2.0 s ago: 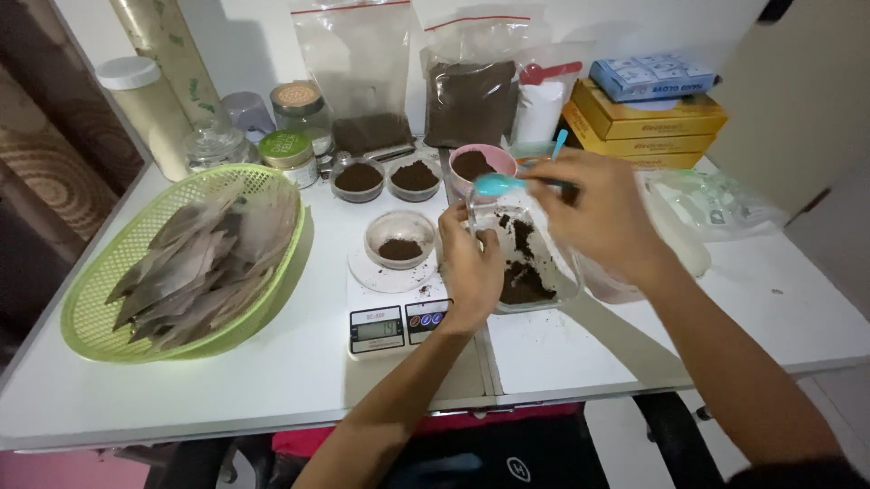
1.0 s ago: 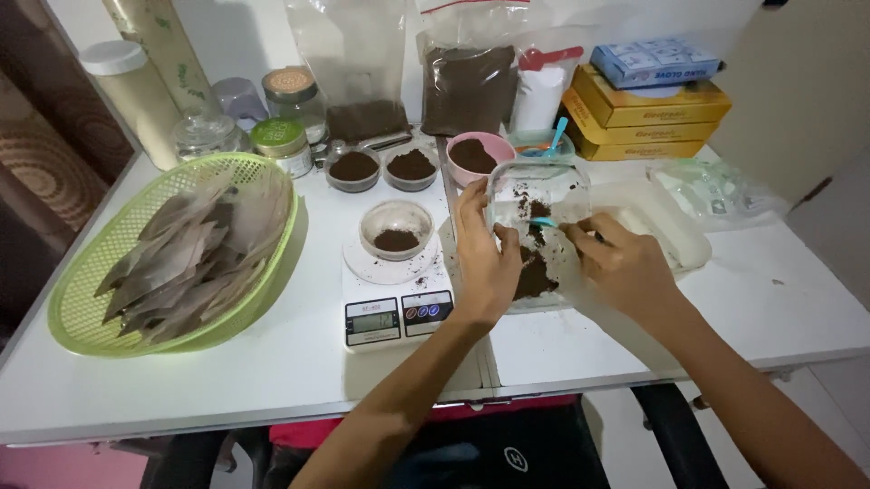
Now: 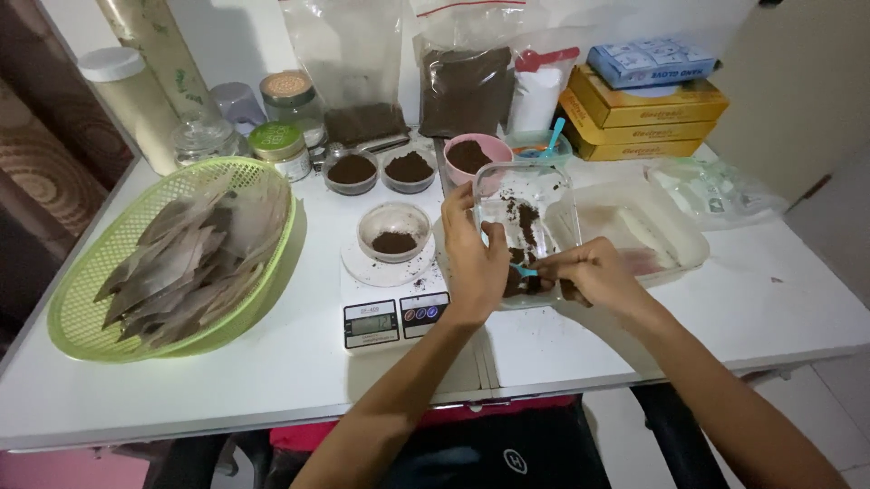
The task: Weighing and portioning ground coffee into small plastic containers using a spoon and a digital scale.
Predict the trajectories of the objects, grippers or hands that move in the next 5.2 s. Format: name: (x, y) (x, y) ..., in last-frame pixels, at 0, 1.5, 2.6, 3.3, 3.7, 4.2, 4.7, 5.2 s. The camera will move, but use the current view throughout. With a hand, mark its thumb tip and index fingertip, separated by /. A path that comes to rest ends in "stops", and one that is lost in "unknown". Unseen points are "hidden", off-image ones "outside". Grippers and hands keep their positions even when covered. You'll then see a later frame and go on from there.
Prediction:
turquoise plastic spoon: (537, 273) (442, 189) (520, 271) (530, 274) (555, 271) (531, 283) (542, 268) (549, 248)
clear rectangular coffee container: (527, 231) (525, 262) (536, 226) (536, 226) (532, 224) (528, 227) (516, 242) (522, 246)
right hand: (548, 272)/(535, 263) (467, 193)/(453, 186) (544, 273)/(537, 278) (554, 282)/(556, 287) (566, 295)/(574, 291) (533, 281)/(538, 292) (552, 263)/(543, 260) (569, 246)/(562, 240)

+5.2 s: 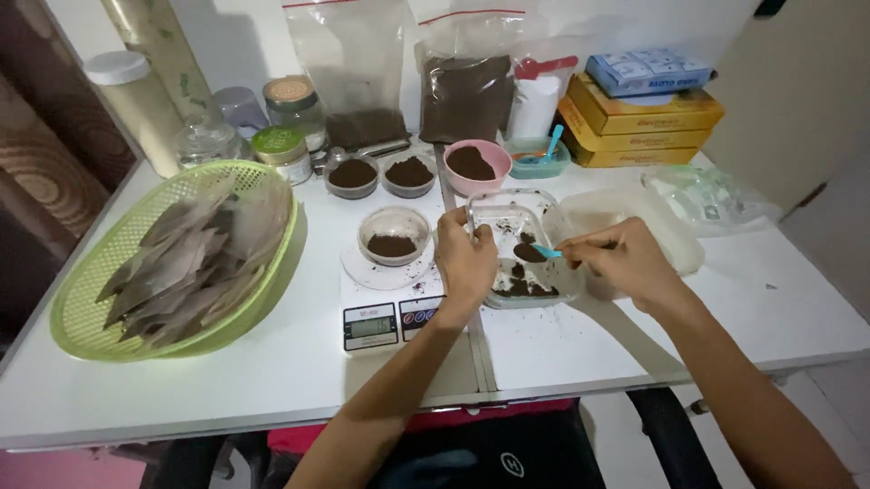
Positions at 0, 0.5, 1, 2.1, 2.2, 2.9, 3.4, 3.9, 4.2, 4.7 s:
turquoise plastic spoon: (548, 253) (510, 210) (401, 224) (527, 260) (521, 283) (564, 241) (554, 242) (530, 274) (552, 244) (527, 281)
clear rectangular coffee container: (521, 250) (523, 252) (516, 261) (511, 237) (511, 234) (525, 231) (521, 226) (523, 225) (528, 223) (536, 225)
left hand: (478, 229)/(467, 214) (476, 231)/(466, 220) (474, 231)/(461, 214) (480, 224)/(478, 220) (479, 219)/(479, 221) (489, 223)/(488, 223) (487, 223)/(485, 231) (489, 219)/(487, 220) (492, 222)/(489, 215) (493, 220)/(492, 207)
right hand: (567, 250)/(560, 244) (519, 200)/(524, 215) (409, 222)/(415, 221) (561, 276)/(556, 271) (556, 290)/(547, 292) (582, 252)/(585, 270) (572, 261)/(565, 253) (544, 281)/(545, 290) (564, 259)/(564, 262) (539, 282)/(549, 286)

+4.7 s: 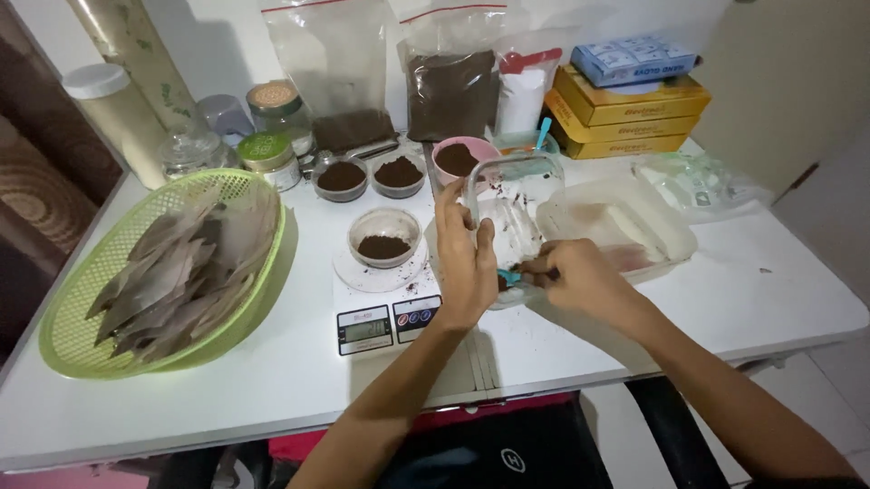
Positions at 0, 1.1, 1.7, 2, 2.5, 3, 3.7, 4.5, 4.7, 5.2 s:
turquoise plastic spoon: (519, 277) (509, 218) (395, 225) (484, 186) (510, 242) (531, 289) (568, 270) (473, 148) (450, 159) (427, 187)
clear rectangular coffee container: (517, 224) (518, 253) stops
small clear plastic pouch: hidden hidden hidden hidden hidden (627, 249) (596, 229) (413, 195) (383, 194) (386, 220)
left hand: (480, 219)/(479, 206) (467, 237)/(463, 218) (466, 239)/(451, 225) (497, 250)/(464, 222) (624, 254)/(608, 223) (613, 255)/(618, 241) (605, 217)/(606, 205) (426, 169)/(399, 164) (394, 176)/(365, 147) (377, 195)/(361, 173)
right hand: (532, 278)/(541, 281) (530, 218)/(517, 221) (409, 225)/(409, 226) (491, 187)/(488, 175) (585, 273)/(582, 273) (546, 304)/(545, 300) (570, 265)/(562, 273) (420, 175)/(424, 137) (404, 166)/(403, 161) (382, 193)/(383, 190)

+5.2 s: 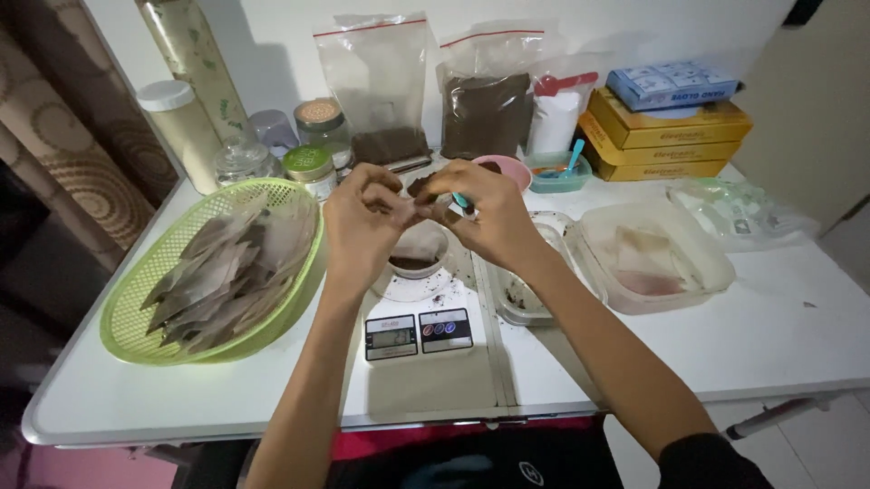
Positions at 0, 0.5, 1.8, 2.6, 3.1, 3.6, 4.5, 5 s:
turquoise plastic spoon: (461, 201) (447, 222) (431, 239) (446, 222) (435, 243) (440, 238) (447, 218) (416, 227)
small clear plastic pouch: (419, 231) (405, 242) (370, 256) (364, 254) (364, 260) (364, 259) (372, 258) (373, 259)
left hand: (412, 206)/(398, 185) (413, 219)/(403, 203) (406, 277)/(401, 235) (391, 252)/(377, 242) (391, 260)/(380, 253) stops
right hand: (418, 205)/(419, 201) (402, 225)/(407, 215) (381, 278)/(370, 271) (438, 208)/(445, 214) (438, 229)/(440, 249) (447, 224)/(449, 234) (459, 201)/(458, 212) (426, 207)/(426, 220)

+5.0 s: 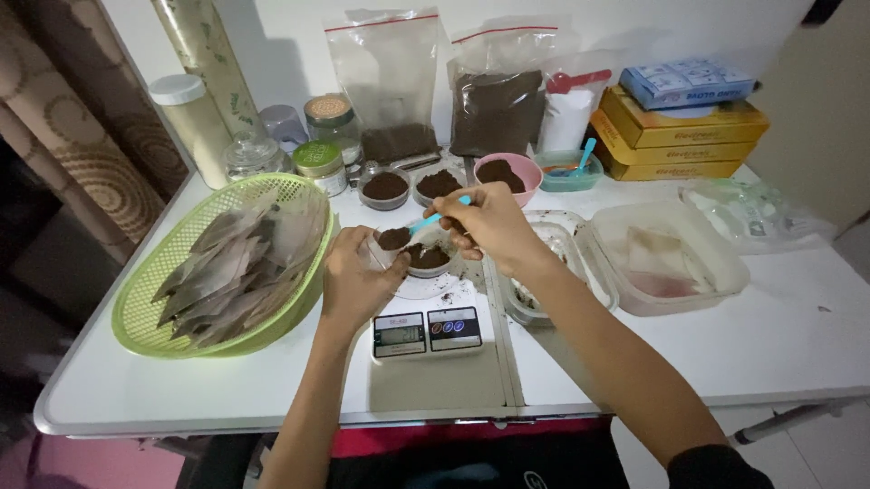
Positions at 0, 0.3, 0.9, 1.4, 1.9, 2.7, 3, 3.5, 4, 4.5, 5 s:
turquoise plastic spoon: (426, 223) (419, 229) (432, 210) (434, 249) (434, 223) (440, 263) (438, 256) (448, 236) (433, 230) (415, 245) (437, 241)
left hand: (402, 258)/(382, 246) (408, 260)/(383, 247) (390, 257)/(377, 250) (388, 250)/(383, 244) (386, 251)/(384, 239) (387, 250)/(384, 244) (391, 253)/(388, 249) (400, 253)/(389, 244) (402, 260)/(389, 246) (402, 264)/(389, 242) (393, 250)/(388, 242)
right hand: (435, 202)/(436, 215) (426, 210)/(423, 223) (444, 193)/(442, 207) (439, 253)/(434, 248) (445, 232)/(437, 231) (448, 268)/(442, 268) (451, 253)/(443, 256) (465, 232)/(458, 231) (454, 226)/(445, 223) (390, 256)/(385, 251) (447, 244)/(440, 233)

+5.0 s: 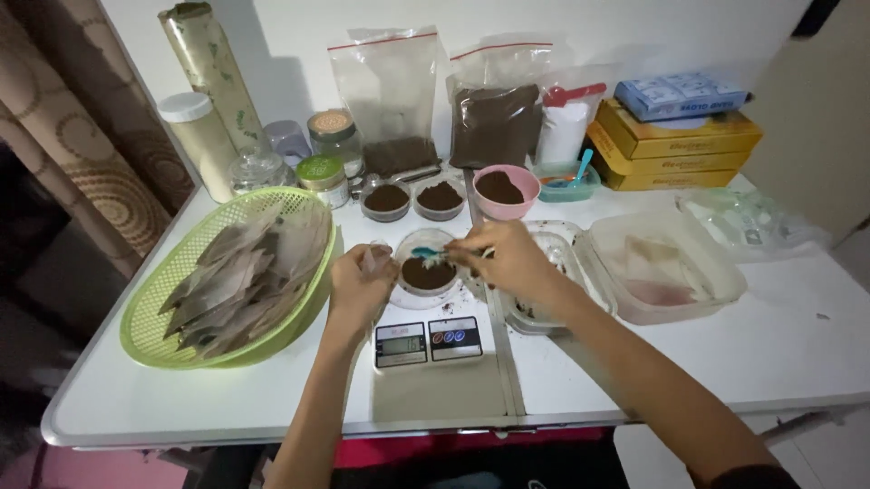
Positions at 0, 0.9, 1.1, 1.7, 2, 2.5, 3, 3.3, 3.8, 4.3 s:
turquoise plastic spoon: (440, 254) (436, 248) (431, 265) (451, 265) (446, 275) (440, 271) (443, 246) (435, 233) (407, 256) (442, 240)
right hand: (450, 257)/(443, 246) (452, 273)/(446, 275) (449, 277)/(443, 276) (460, 270)/(453, 266) (460, 277)/(448, 270) (458, 267)/(452, 269) (467, 241)/(463, 243) (462, 224)/(455, 229) (387, 267)/(383, 260) (454, 237)/(447, 230)

